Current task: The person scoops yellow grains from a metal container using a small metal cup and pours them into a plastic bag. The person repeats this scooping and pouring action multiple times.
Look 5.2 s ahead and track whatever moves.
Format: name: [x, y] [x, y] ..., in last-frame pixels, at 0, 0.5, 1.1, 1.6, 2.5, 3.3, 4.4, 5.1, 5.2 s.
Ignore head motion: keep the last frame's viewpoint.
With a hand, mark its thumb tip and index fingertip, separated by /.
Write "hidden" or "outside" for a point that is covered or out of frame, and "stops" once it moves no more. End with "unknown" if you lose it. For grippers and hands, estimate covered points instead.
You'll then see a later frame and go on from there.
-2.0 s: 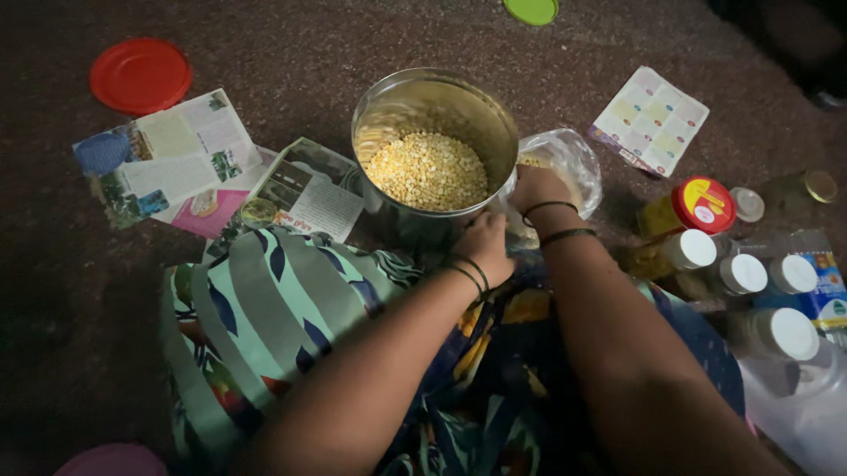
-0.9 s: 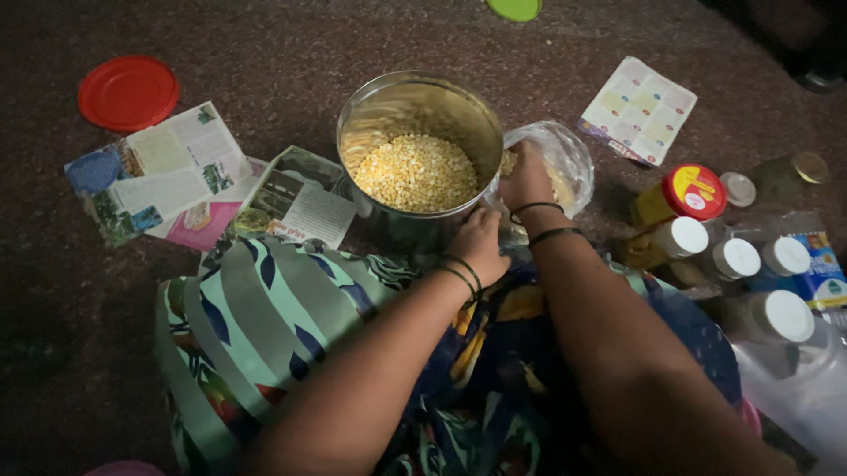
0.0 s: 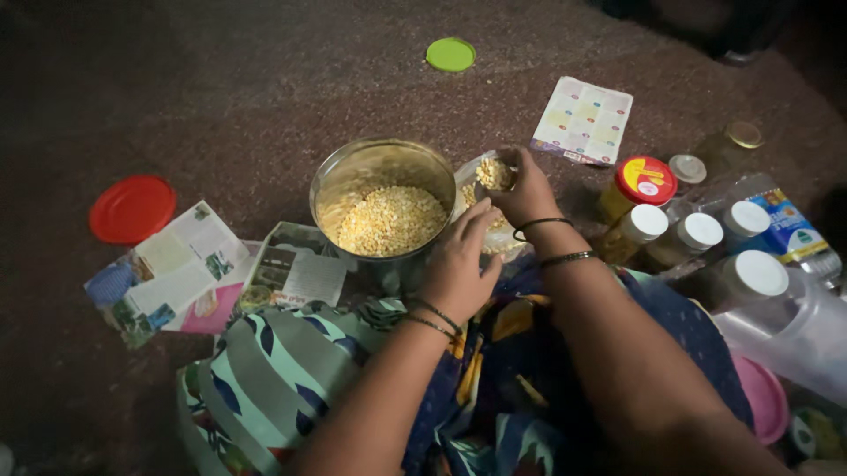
small metal cup: [495, 173] [469, 151] [410, 193] [396, 200] [489, 196] hidden [481, 184] [394, 185] [377, 195]
left hand: [500, 255]/[495, 211] [443, 211]/[421, 167] [414, 200]/[388, 177] [379, 187]/[380, 188] [491, 262]/[476, 225] [479, 274]/[454, 227] [486, 270]/[463, 221] [386, 225]/[358, 186] [374, 224]/[350, 188]
right hand: [483, 190]/[502, 152] [451, 175]/[473, 120] [419, 176]/[427, 137] [416, 190]/[414, 177] [479, 201]/[489, 180] [461, 212]/[461, 207] [469, 204]/[488, 168] [393, 211]/[402, 155] [377, 216]/[385, 161]

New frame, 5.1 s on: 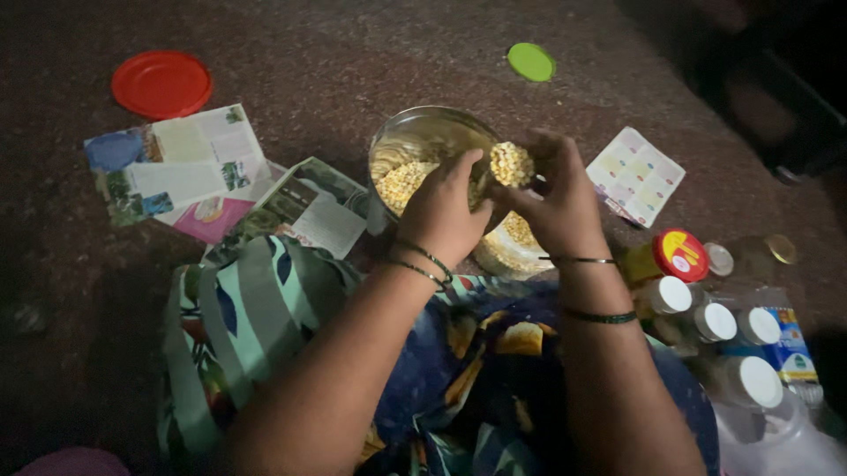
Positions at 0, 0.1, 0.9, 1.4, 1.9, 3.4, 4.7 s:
small metal cup: [511, 164] [491, 168] [464, 186] [545, 176] [522, 234] [523, 214] [494, 188]
left hand: [489, 200]/[476, 151] [476, 194]/[463, 151] [452, 170]/[438, 170] [530, 222]/[513, 156] [516, 295]/[502, 242] [526, 295]/[502, 237] [482, 207]/[468, 185]
right hand: [500, 189]/[530, 138] [483, 188]/[511, 137] [484, 165]/[487, 166] [556, 157]/[547, 156] [523, 240]/[522, 226] [508, 228]/[521, 193] [497, 215]/[496, 153]

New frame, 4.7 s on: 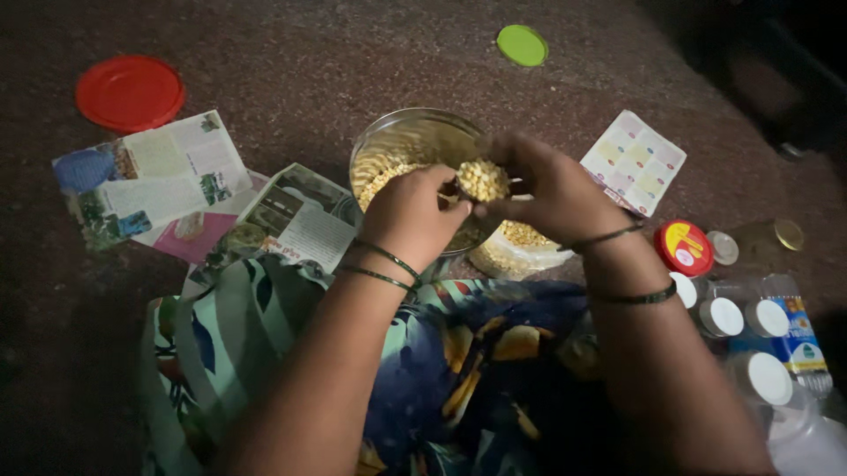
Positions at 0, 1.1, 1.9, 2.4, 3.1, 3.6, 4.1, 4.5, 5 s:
small metal cup: [482, 182] [472, 178] [511, 221] hidden hidden [531, 201] [572, 164] [523, 169] [482, 189]
left hand: [470, 203]/[454, 181] [461, 172]/[441, 169] [519, 291]/[500, 236] [518, 285]/[493, 214] [514, 290]/[500, 225] [550, 294]/[540, 224] [537, 220]/[528, 168] [501, 208]/[478, 162] [500, 190]/[472, 167]
right hand: [485, 211]/[482, 145] [484, 147]/[473, 146] [505, 227]/[512, 216] [499, 202]/[505, 192] [496, 212]/[510, 187] [522, 218]/[539, 179] [554, 192]/[583, 134] [511, 199]/[536, 132] [503, 179]/[501, 159]

